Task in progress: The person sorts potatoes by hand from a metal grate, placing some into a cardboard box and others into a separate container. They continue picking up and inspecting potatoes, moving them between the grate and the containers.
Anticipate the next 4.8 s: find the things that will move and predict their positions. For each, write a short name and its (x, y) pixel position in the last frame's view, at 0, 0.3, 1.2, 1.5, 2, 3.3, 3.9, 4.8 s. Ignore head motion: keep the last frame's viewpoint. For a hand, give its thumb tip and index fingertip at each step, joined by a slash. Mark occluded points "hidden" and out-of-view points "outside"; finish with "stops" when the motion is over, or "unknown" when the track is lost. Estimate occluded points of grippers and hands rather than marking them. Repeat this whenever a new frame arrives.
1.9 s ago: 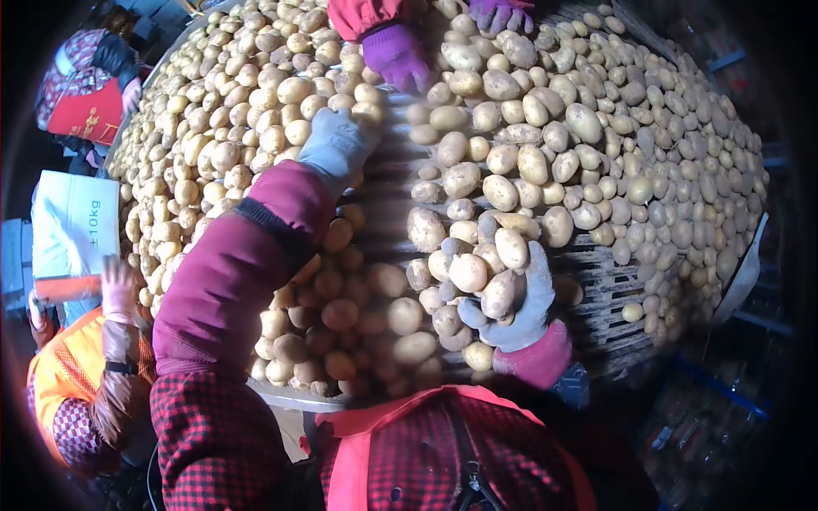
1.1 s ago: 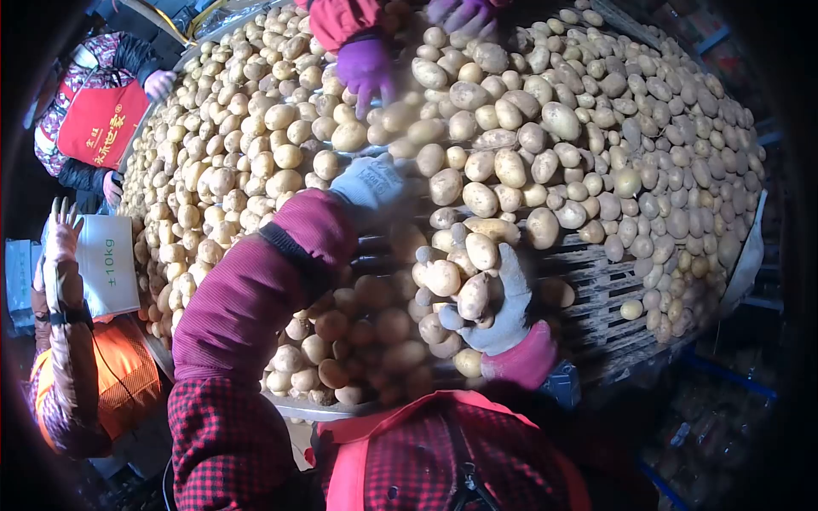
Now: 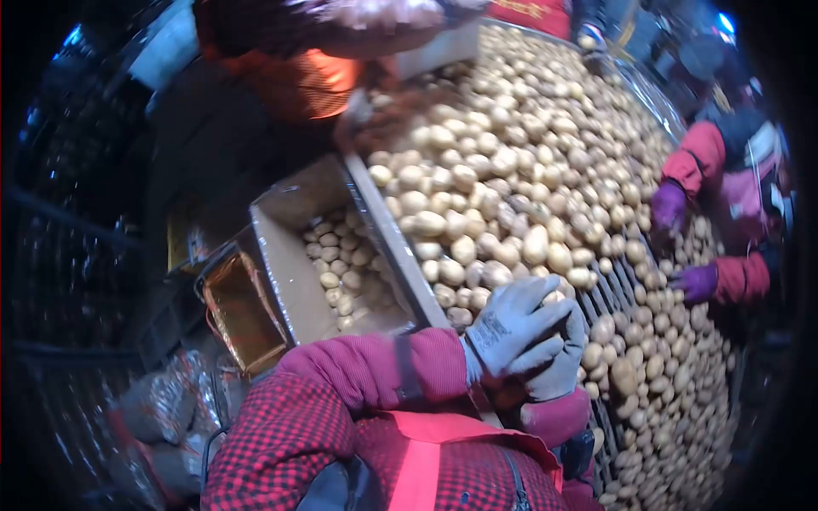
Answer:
handful of potatoes: (550, 301) (402, 277) hidden hidden hidden hidden hidden hidden
handful of potatoes: hidden hidden hidden hidden hidden hidden (626, 327) (588, 312)
left hand: (556, 345)/(567, 301) (408, 306)/(404, 268) (248, 239)/(237, 221) (380, 255)/(373, 216) (513, 326)/(539, 292) (503, 275)/(515, 245) (500, 274)/(515, 245) (535, 371)/(550, 367)
right hand: (574, 308)/(547, 294) (393, 307)/(408, 268) (303, 237)/(302, 239) (409, 280)/(403, 272) (567, 379)/(574, 348) (519, 245)/(534, 216) (624, 313)/(618, 309) (585, 318)/(587, 302)

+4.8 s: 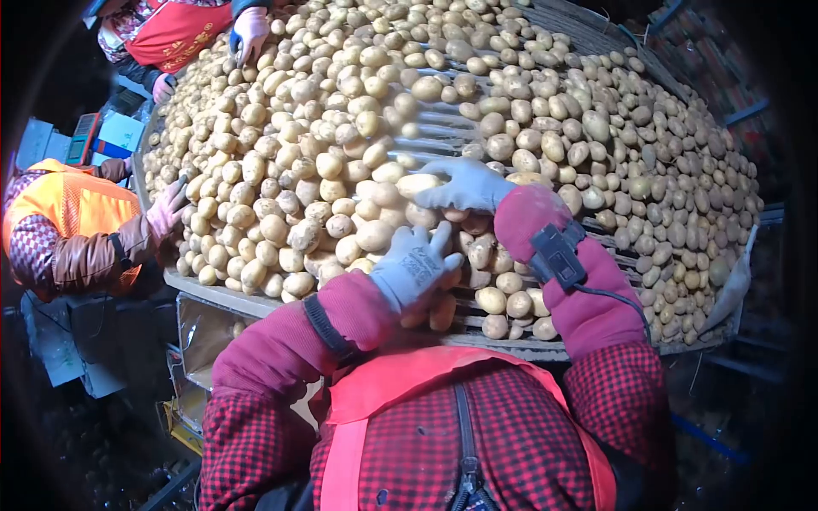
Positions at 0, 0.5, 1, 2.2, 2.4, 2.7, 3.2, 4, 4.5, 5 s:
handful of potatoes: (422, 188) (465, 162) (501, 204) (244, 357) (235, 366) (222, 368) (240, 357) hidden hidden hidden
handful of three potatoes: hidden hidden hidden (242, 369) (241, 374) (239, 377) (243, 390) (261, 456) (272, 464) hidden
left hand: (432, 279)/(444, 260) (445, 271)/(443, 256) (445, 268)/(450, 258) (225, 375)/(234, 353) (221, 377)/(234, 356) (217, 383)/(230, 361) (224, 397)/(239, 370) (250, 475)/(250, 444) (262, 481)/(260, 460) (255, 455)/(249, 455)
right hand: (420, 197)/(416, 179) (497, 188)/(467, 170) (505, 224)/(501, 191) (226, 339)/(231, 337) (216, 350)/(222, 345) (213, 357)/(221, 361) (244, 370)/(241, 351) (268, 385)/(264, 373) (269, 383)/(266, 370) (270, 392)/(269, 380)

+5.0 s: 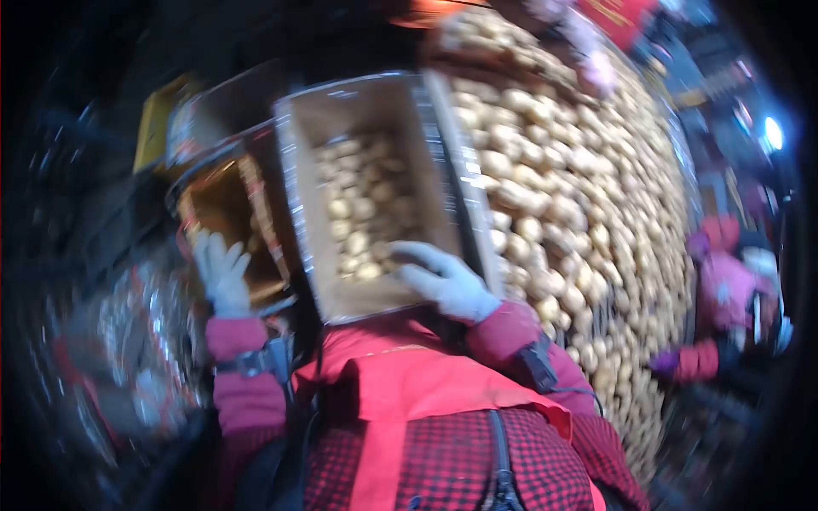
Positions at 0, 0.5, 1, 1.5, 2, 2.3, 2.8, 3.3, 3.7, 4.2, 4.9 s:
pale blemished potato: hidden hidden hidden (555, 219) (463, 203) (410, 204) (378, 233) (398, 231) (386, 245) (409, 249) (424, 248)
left hand: (217, 247)/(204, 233) (514, 218)/(525, 186) (585, 250)/(609, 238) (561, 213)/(557, 188) (472, 211)/(461, 169) (417, 207)/(408, 180) (375, 246)/(386, 208) (404, 241)/(408, 204) (392, 248)/(398, 216) (405, 253)/(417, 221) (423, 245)/(431, 221)
right hand: (404, 272)/(395, 252) (529, 331)/(520, 299) (577, 346)/(572, 325) (585, 327)/(580, 309) (584, 312)/(581, 296) (593, 311)/(585, 295) (585, 306)/(587, 287) (562, 304)/(572, 291) (539, 266)/(556, 244) (540, 274)/(554, 248) (537, 284)/(551, 259)

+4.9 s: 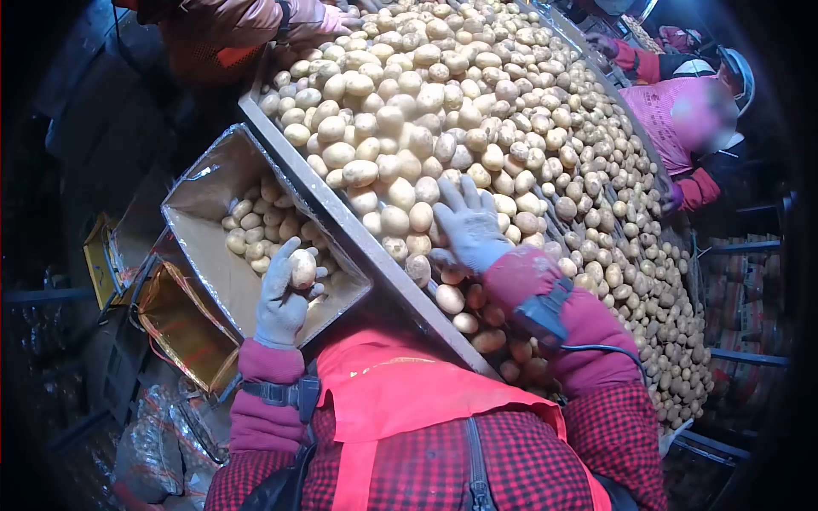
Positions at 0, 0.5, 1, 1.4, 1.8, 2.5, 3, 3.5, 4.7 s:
pale blemished potato: (302, 268) (317, 268) (328, 270) (261, 323) (201, 348) hidden hidden hidden hidden
oblong yellow potato: hidden (479, 211) (340, 258) (250, 291) (186, 328) (198, 346) (175, 275) (174, 298) hidden
left hand: (295, 267)/(298, 241) (310, 267)/(312, 235) (338, 274)/(338, 251) (238, 298)/(248, 271) (167, 335)/(178, 319) (182, 335)/(185, 334) (173, 280)/(164, 270) (180, 296)/(161, 295) (443, 124)/(456, 92)
right hand: (441, 242)/(441, 210) (475, 199)/(461, 181) (345, 259)/(324, 234) (337, 262)/(324, 255) (329, 269)/(316, 265) (330, 273)/(316, 268) (350, 284)/(333, 274) (392, 285)/(366, 274) (518, 186)/(516, 164)

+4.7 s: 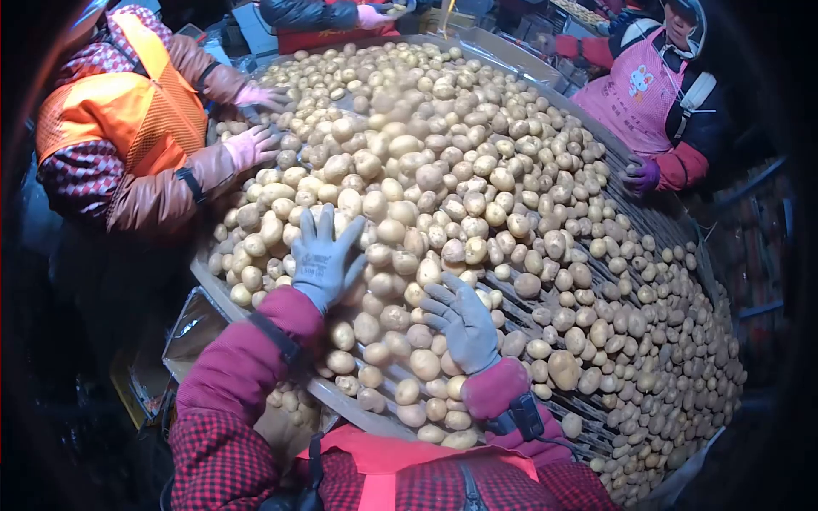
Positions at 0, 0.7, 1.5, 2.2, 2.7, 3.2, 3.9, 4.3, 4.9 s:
small yellow potato: hidden hidden hidden hidden hidden hidden hidden (294, 298) (211, 432)
left hand: (358, 259)/(360, 220) (323, 248)/(314, 211) (452, 276)/(474, 251) (472, 243)/(493, 223) (450, 195)/(461, 187) (418, 149)/(429, 128) (468, 228)/(481, 213) (281, 306)/(284, 274) (217, 430)/(197, 422)
right hand: (446, 306)/(445, 275) (454, 299)/(444, 274) (519, 285)/(507, 266) (509, 291)/(508, 272) (505, 293)/(511, 275) (501, 293)/(507, 273) (496, 295)/(497, 275) (496, 289)/(499, 268) (489, 285)/(490, 263)

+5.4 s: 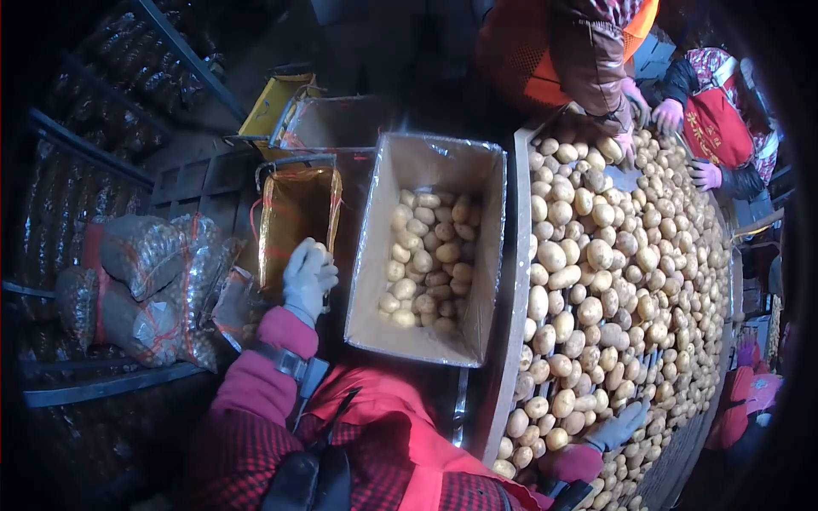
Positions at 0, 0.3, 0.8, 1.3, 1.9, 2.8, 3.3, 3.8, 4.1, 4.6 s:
small yellow potato: (318, 250) (289, 106) hidden hidden hidden hidden hidden hidden hidden hidden
oval yellow potato: hidden hidden hidden hidden hidden hidden hidden (670, 414) (568, 365) (306, 298)
left hand: (309, 241)/(317, 232) (271, 116)/(263, 111) (574, 414)/(609, 419) (625, 361)/(652, 357) (655, 367)/(668, 371) (626, 458)/(642, 460) (644, 442)/(649, 431) (660, 429)/(681, 405) (567, 386)/(582, 348) (309, 297)/(306, 284)
right hand: (639, 406)/(647, 395) (622, 411)/(635, 403) (619, 471)/(631, 462) (580, 501)/(593, 504) (602, 455)/(612, 448) (608, 469)/(614, 449) (612, 472)/(608, 446) (592, 458)/(614, 446) (597, 457)/(615, 444) (600, 453)/(616, 438)

